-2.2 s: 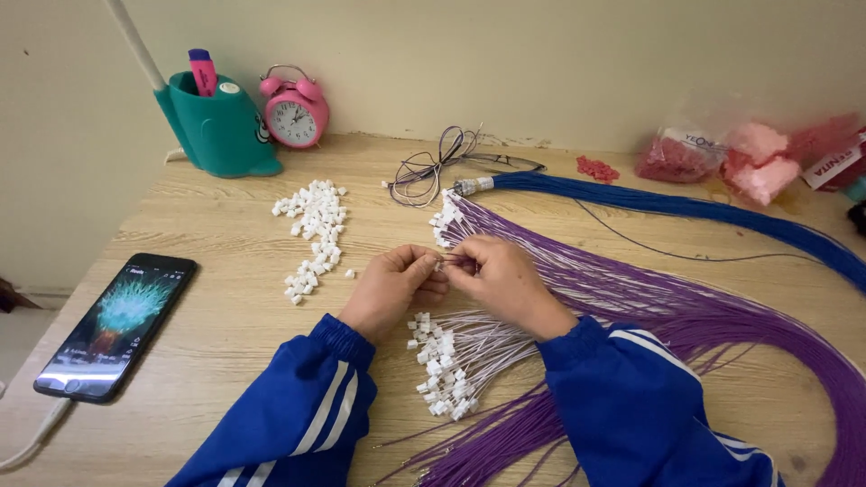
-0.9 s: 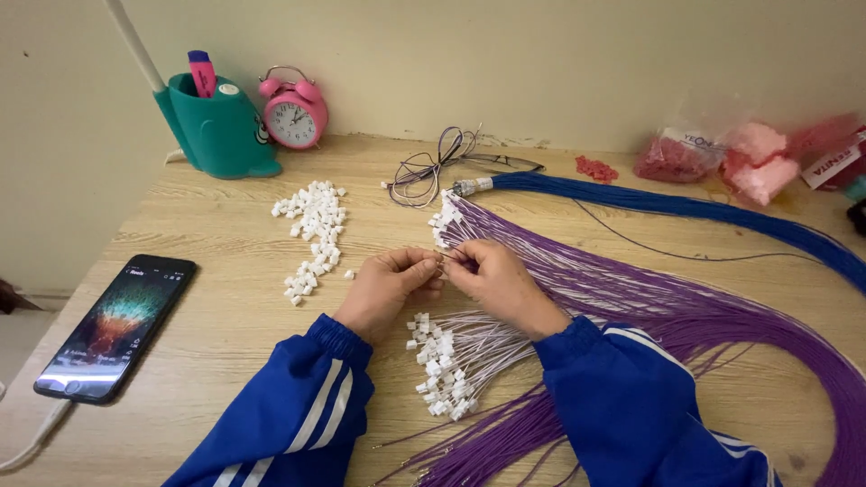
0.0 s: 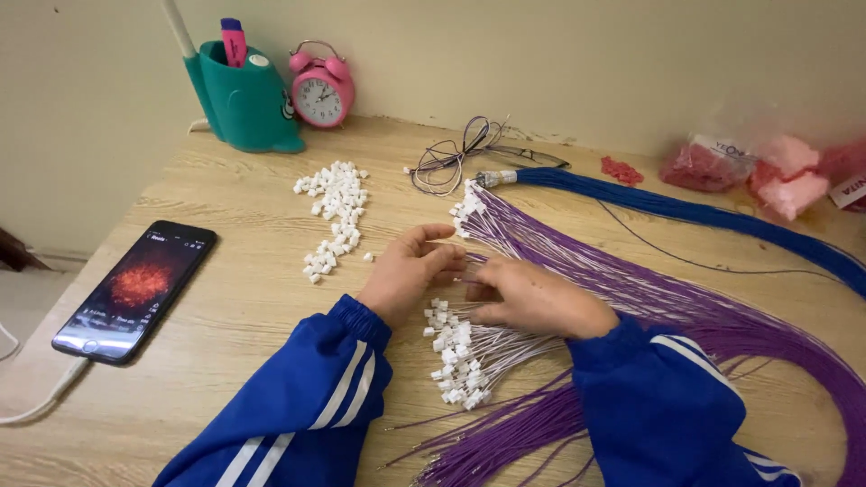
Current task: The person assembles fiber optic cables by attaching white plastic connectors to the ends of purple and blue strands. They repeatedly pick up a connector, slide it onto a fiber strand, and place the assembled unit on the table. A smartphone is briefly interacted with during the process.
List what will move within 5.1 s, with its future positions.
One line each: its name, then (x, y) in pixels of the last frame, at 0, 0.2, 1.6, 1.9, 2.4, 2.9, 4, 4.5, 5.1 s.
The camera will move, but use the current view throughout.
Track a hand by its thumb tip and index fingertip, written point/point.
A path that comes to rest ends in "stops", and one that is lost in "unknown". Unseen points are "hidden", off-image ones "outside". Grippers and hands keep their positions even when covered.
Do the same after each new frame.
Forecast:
small bunch of white wires with connectors: hidden (459, 286) (480, 283) (480, 283) (480, 280) (482, 278) (489, 278) (480, 277) (482, 278)
left hand: (456, 250)/(453, 231) (452, 241)/(456, 234) (464, 258)/(464, 254) (462, 256)/(465, 254) (462, 255)/(463, 256) (461, 257)/(467, 253) stops
right hand: (472, 320)/(475, 302) (469, 318)/(479, 310) (487, 254)/(479, 263) (485, 256)/(478, 269) (481, 252)/(476, 257) (489, 250)/(484, 251) (517, 250)/(513, 257) (485, 258)/(484, 262) (488, 258)/(488, 261)

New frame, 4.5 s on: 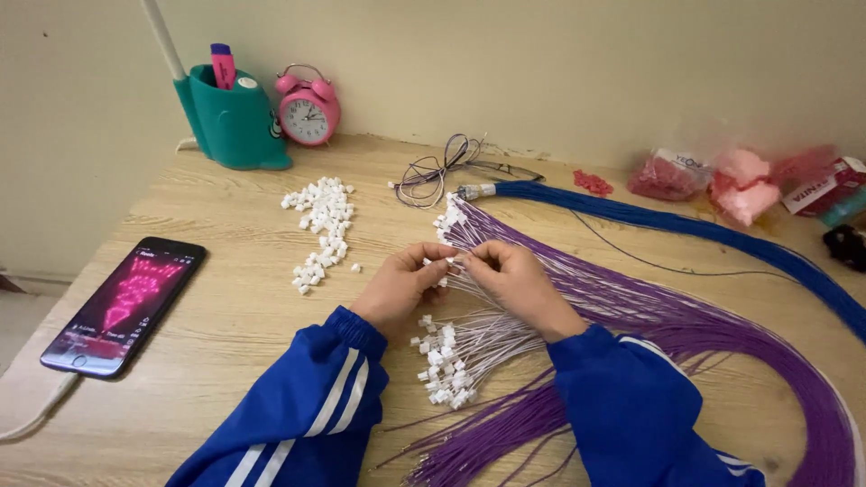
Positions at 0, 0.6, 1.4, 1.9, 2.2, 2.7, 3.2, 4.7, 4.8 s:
right hand: (466, 265)/(465, 269) (469, 266)/(469, 268) (469, 266)/(469, 266) (465, 269)/(471, 272) (467, 267)/(471, 270) (466, 271)/(470, 269) (463, 270)/(466, 269) (498, 226)/(488, 216) (474, 259)/(461, 249)

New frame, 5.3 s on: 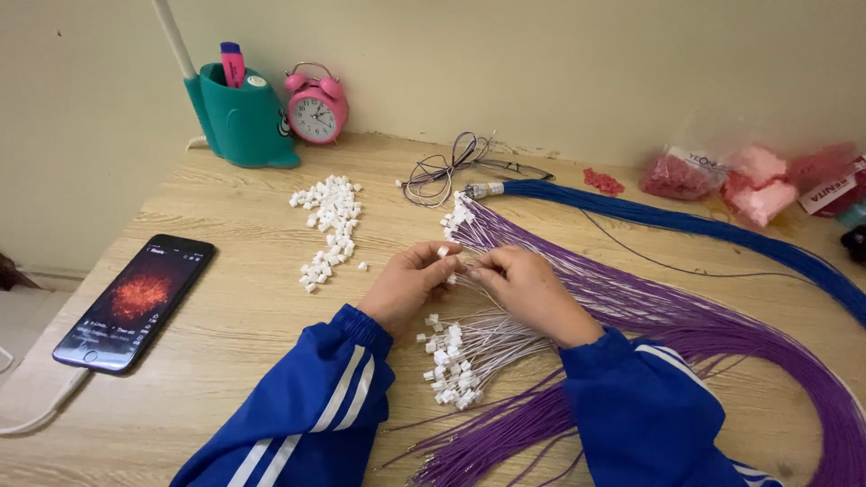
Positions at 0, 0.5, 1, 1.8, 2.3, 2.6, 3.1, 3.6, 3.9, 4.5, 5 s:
white connector on a wire: (442, 252) (452, 253) (452, 258) (458, 260) stops

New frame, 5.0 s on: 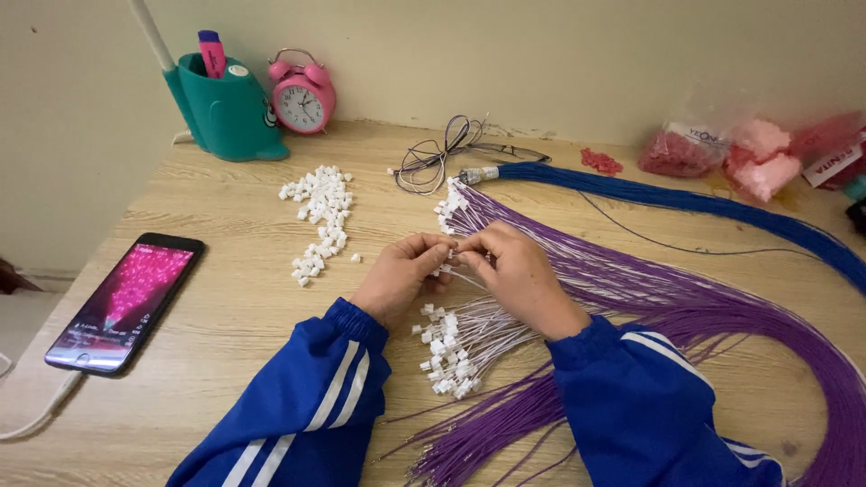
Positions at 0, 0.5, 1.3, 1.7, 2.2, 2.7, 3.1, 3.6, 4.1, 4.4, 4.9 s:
small bunch of purple wires: hidden hidden hidden (492, 402) (504, 404) (472, 283) (451, 279) (470, 245) (472, 240) stops
left hand: (450, 246)/(454, 244) (456, 257)/(454, 249) (454, 264)/(462, 252) (452, 266)/(462, 251) (453, 264)/(462, 250) (443, 236)/(461, 246) (437, 230)/(459, 241) (440, 225)/(459, 241) (455, 245)/(459, 246) (453, 247)/(456, 242) (448, 260)/(459, 246)
right hand: (467, 255)/(463, 252) (485, 248)/(481, 244) (511, 344)/(516, 338) (504, 418)/(507, 393) (516, 407)/(517, 400) (489, 285)/(487, 296) (460, 286)/(463, 297) (484, 249)/(478, 254) (474, 257)/(472, 254) stops

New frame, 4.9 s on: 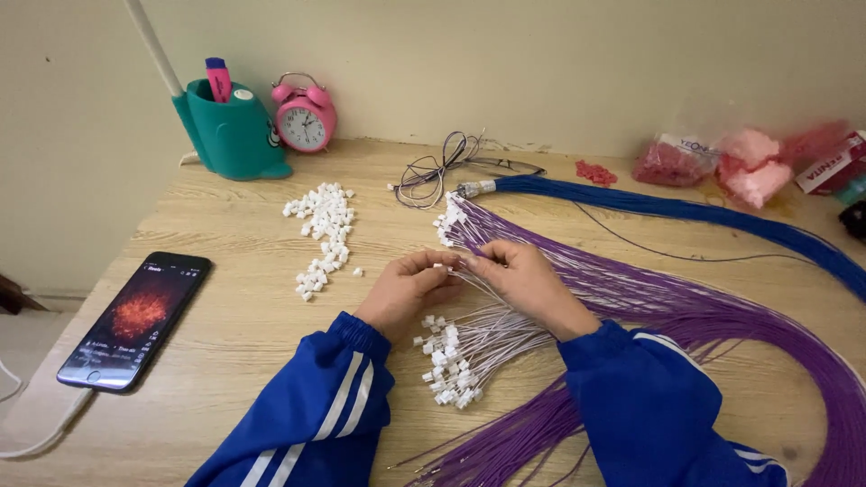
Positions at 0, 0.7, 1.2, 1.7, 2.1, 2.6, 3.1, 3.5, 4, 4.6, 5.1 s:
right hand: (471, 266)/(471, 272) (471, 271)/(474, 266) (482, 262)/(482, 256) (480, 253)/(481, 258) (473, 263)/(479, 261) (475, 270)/(478, 267) stops

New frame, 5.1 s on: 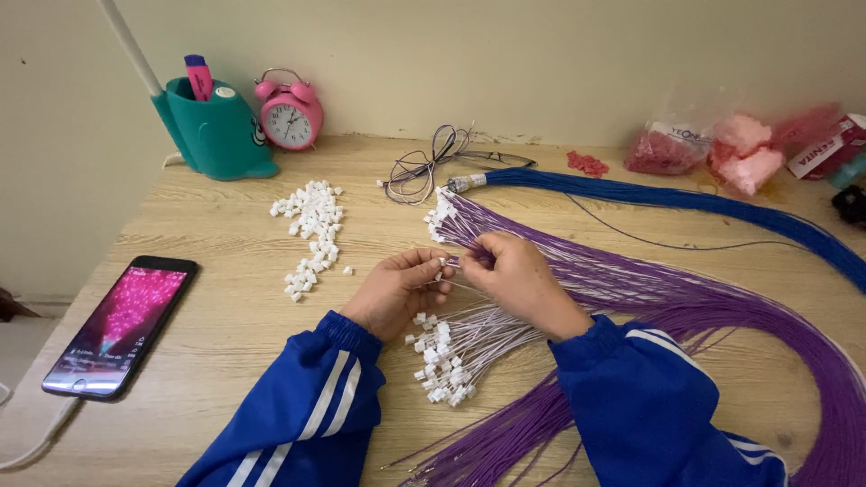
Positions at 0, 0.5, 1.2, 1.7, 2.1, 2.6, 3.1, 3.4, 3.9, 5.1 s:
white connector on a wire: (442, 261) (444, 260) (444, 260) (466, 224) hidden hidden hidden hidden hidden hidden
small bunch of purple wires: (480, 254) (477, 255) (472, 256) (488, 234) (474, 232) (456, 256) (453, 258) (454, 258) (454, 255) (451, 252)
right hand: (461, 267)/(471, 267) (460, 266)/(469, 266) (458, 265)/(462, 266) (485, 230)/(483, 234) (476, 243)/(475, 233) (462, 268)/(461, 265) (460, 254)/(456, 265) stops

